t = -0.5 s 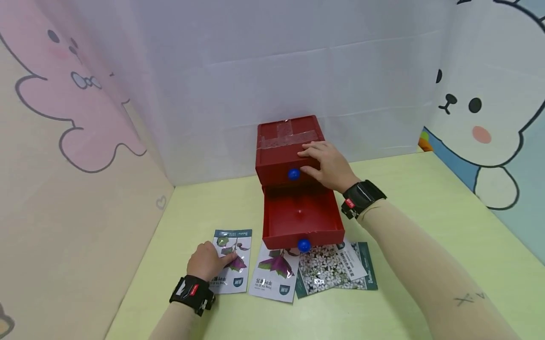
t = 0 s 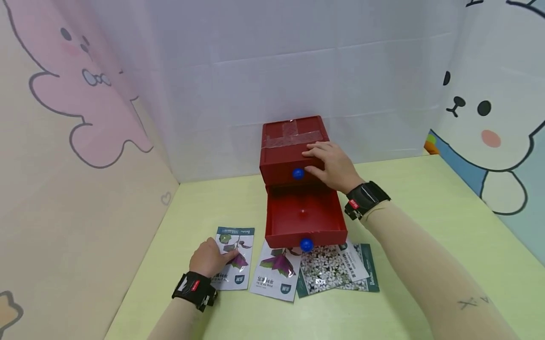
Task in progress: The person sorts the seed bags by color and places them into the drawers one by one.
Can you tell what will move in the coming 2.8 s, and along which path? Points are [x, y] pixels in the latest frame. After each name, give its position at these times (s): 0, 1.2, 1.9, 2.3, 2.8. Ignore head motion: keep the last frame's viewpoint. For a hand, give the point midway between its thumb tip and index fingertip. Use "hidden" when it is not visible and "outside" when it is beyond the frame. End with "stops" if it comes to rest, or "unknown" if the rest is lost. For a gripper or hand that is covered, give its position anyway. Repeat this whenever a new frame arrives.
purple flower seed packet: [233, 259] [231, 234] [238, 224] [251, 220] [269, 218]
left hand: [226, 254] [216, 226] [222, 214] [234, 208] [251, 203]

